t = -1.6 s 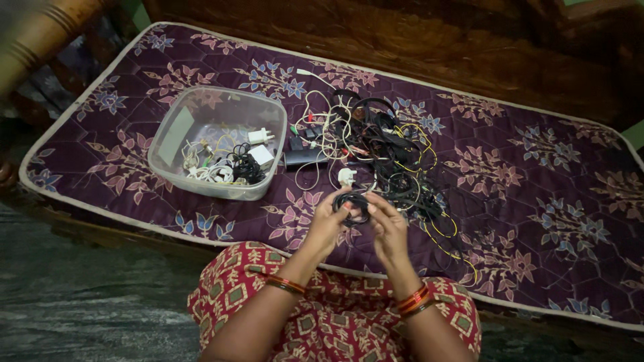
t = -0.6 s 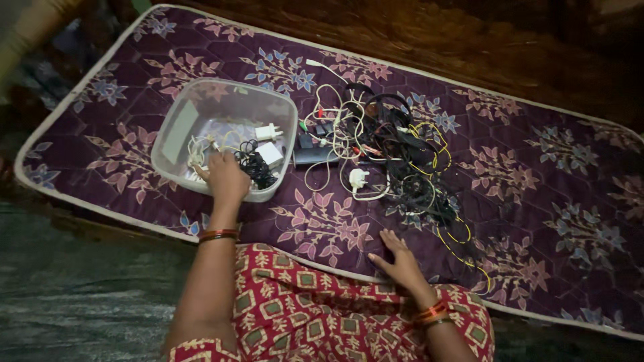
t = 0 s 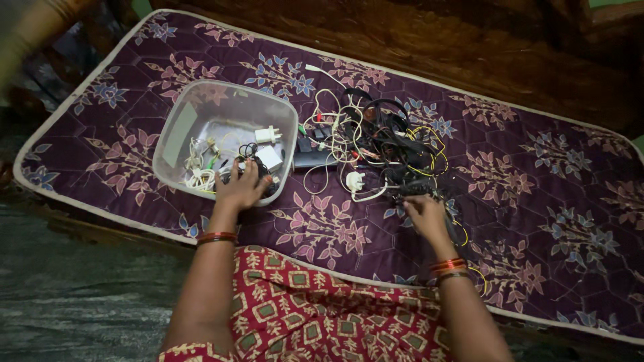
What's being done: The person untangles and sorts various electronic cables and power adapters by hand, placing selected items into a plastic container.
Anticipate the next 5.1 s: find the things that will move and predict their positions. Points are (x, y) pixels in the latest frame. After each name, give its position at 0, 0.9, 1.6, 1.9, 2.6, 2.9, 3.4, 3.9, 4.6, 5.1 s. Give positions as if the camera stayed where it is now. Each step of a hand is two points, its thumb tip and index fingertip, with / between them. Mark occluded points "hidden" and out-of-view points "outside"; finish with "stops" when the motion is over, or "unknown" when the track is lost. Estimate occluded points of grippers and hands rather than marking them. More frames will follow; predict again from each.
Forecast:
white USB cable: (318, 178) (326, 179) (378, 181) (419, 198) (359, 158) (287, 175) (418, 182) (380, 215) (373, 206) (369, 224)
left hand: (269, 179)/(253, 163) (279, 181)/(259, 149) (328, 200)/(319, 167) (376, 225)/(378, 216) (324, 158)/(339, 163) (262, 143)/(276, 145) (384, 211)/(395, 200) (353, 178)/(363, 179) (348, 177)/(363, 171) (363, 194)/(377, 218)
right hand: (405, 203)/(410, 196) (320, 214)/(325, 193) (404, 191)/(391, 196) (465, 193)/(450, 200) (362, 240)/(362, 226) (375, 227)/(371, 231) (466, 191)/(467, 214) (421, 205)/(413, 217) (425, 202)/(417, 210) (404, 204)/(411, 178)

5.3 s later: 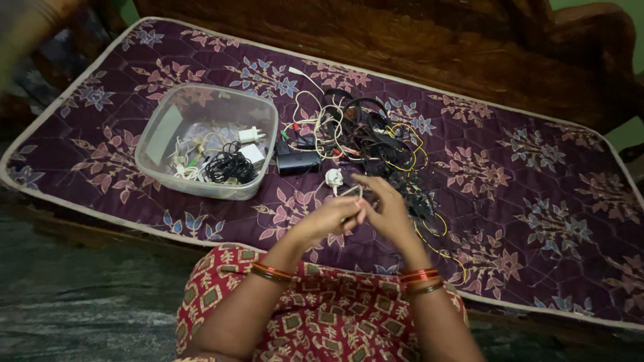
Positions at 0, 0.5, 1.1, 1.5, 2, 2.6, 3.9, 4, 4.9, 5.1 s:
white USB cable: (352, 201) (333, 192) (362, 191) (314, 157) (349, 173) (380, 202) (330, 174) (361, 201) (362, 208) (371, 219)
left hand: (358, 201)/(360, 219) (338, 175)/(348, 163) (356, 188)/(362, 206) (322, 172)/(324, 167) (352, 169)/(358, 172) (379, 207)/(380, 220) (338, 190)/(342, 188) (347, 203)/(350, 206) (361, 212)/(359, 224) (363, 207)/(362, 230)
right hand: (362, 203)/(359, 178) (334, 221)/(338, 227) (381, 176)/(372, 172) (355, 199)/(350, 198) (343, 208)/(344, 201) (395, 166)/(392, 160) (372, 210)/(366, 204) (391, 197)/(388, 191) (379, 206)/(377, 203) (379, 199)/(371, 200)

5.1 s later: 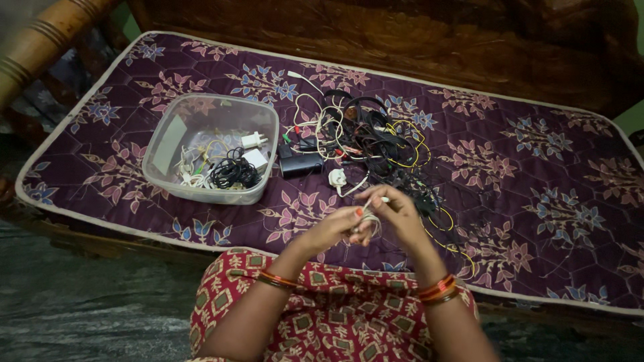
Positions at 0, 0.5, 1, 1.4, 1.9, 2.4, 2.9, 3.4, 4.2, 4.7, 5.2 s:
white USB cable: (369, 219) (363, 214) (348, 200) (367, 220) (358, 203) (351, 191) (353, 203) (346, 208) (333, 192) (185, 146) (183, 171)
left hand: (361, 208)/(361, 231) (349, 192)/(353, 211) (353, 198)/(349, 207) (366, 206)/(362, 210) (350, 194)/(350, 199) (349, 193)/(345, 196) (348, 196)/(344, 193) (338, 188)/(340, 190) (324, 185)/(322, 185) (195, 154)/(194, 154) (176, 170)/(171, 167)
right hand: (376, 199)/(368, 201) (362, 206)/(377, 186) (352, 208)/(357, 186) (381, 184)/(384, 184) (359, 207)/(364, 187) (361, 205)/(361, 177) (355, 210)/(349, 201) (361, 209)/(364, 206) (356, 210)/(369, 187) (357, 243)/(365, 223) (352, 240)/(360, 218)

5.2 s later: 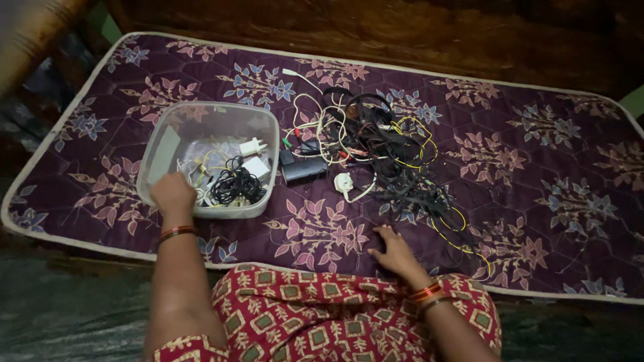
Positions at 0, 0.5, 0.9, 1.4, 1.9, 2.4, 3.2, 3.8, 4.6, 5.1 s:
white USB cable: (193, 191) (206, 192) stops
black power adapter with cord: hidden hidden hidden hidden (381, 221) (395, 256) (398, 255) (318, 292) (333, 281) (390, 203)
clear plastic container: (209, 159) (209, 159) (216, 156) (228, 154) (232, 167) stops
white three-pin plug with cord: (343, 183) (343, 183) (343, 183) (343, 183) (343, 183) (343, 183) (343, 183) (432, 206) (437, 222) (437, 222)
tangle of thin black wires: (415, 195) (415, 195) (415, 195) (415, 195) (415, 195) (412, 207) (401, 194) (509, 175) (516, 230) (516, 230)
left hand: (185, 187)/(179, 184) (265, 168)/(239, 175) (279, 188)/(276, 178) (295, 185)/(284, 163) (367, 227)/(370, 217) (259, 167)/(269, 174) (208, 146)/(224, 160) (119, 147)/(130, 152) (346, 188)/(360, 193) (369, 216)/(363, 205)
right hand: (370, 252)/(376, 228) (363, 222)/(366, 208) (366, 216)/(369, 201) (359, 233)/(362, 213) (381, 217)/(378, 213) (439, 213)/(440, 211) (395, 232)/(400, 207) (521, 164)/(543, 151) (386, 171)/(375, 182) (441, 98)/(424, 110)

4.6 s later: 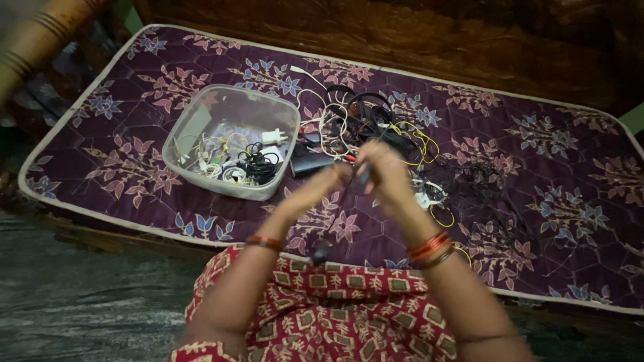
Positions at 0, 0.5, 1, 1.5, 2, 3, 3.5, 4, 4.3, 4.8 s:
black power adapter with cord: (320, 252) (376, 179) (318, 166) (345, 186) (348, 178) (361, 193) (344, 167) (354, 187) (362, 186) (339, 172)
left hand: (337, 168)/(350, 175) (358, 197)/(353, 188) (331, 179)/(312, 154) (336, 182)/(342, 181) (341, 183)/(345, 178) (354, 203)/(353, 185) (343, 179)/(337, 170) (346, 199)/(344, 179) (356, 199)/(355, 182) (333, 185)/(330, 167)
right hand: (373, 148)/(362, 159) (425, 81)/(410, 91) (433, 104)/(421, 113) (364, 174)/(365, 153) (385, 171)/(387, 152) (380, 189)/(385, 183) (349, 209)/(349, 211) (390, 178)/(390, 178) (374, 191)/(366, 193) (388, 180)/(391, 174)

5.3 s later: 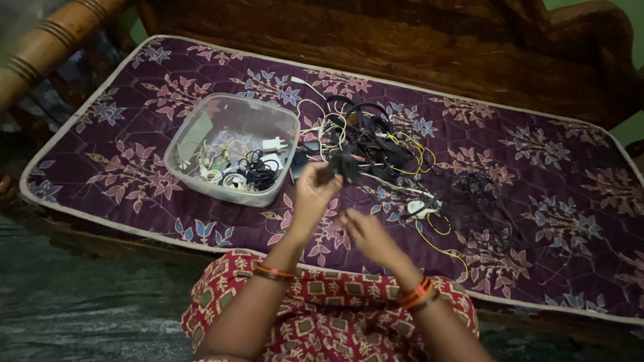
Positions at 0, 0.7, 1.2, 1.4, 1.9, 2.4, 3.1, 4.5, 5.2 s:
black power adapter with cord: (343, 168) (367, 201) (326, 173) (350, 196) (357, 188) (349, 184) (356, 189) (355, 201) (361, 209)
left hand: (343, 178)/(336, 170) (359, 214)/(360, 193) (326, 187)/(317, 171) (341, 209)/(343, 189) (353, 202)/(349, 187) (345, 195)/(347, 184) (339, 191)/(352, 189) (367, 210)/(357, 184) (375, 222)/(367, 191)
right hand: (347, 220)/(345, 222) (383, 181)/(378, 188) (367, 218)/(364, 211) (395, 188)/(393, 187) (383, 190)/(366, 187) (363, 203)/(367, 185) (360, 212)/(362, 208) (371, 214)/(372, 193) (383, 210)/(391, 208)

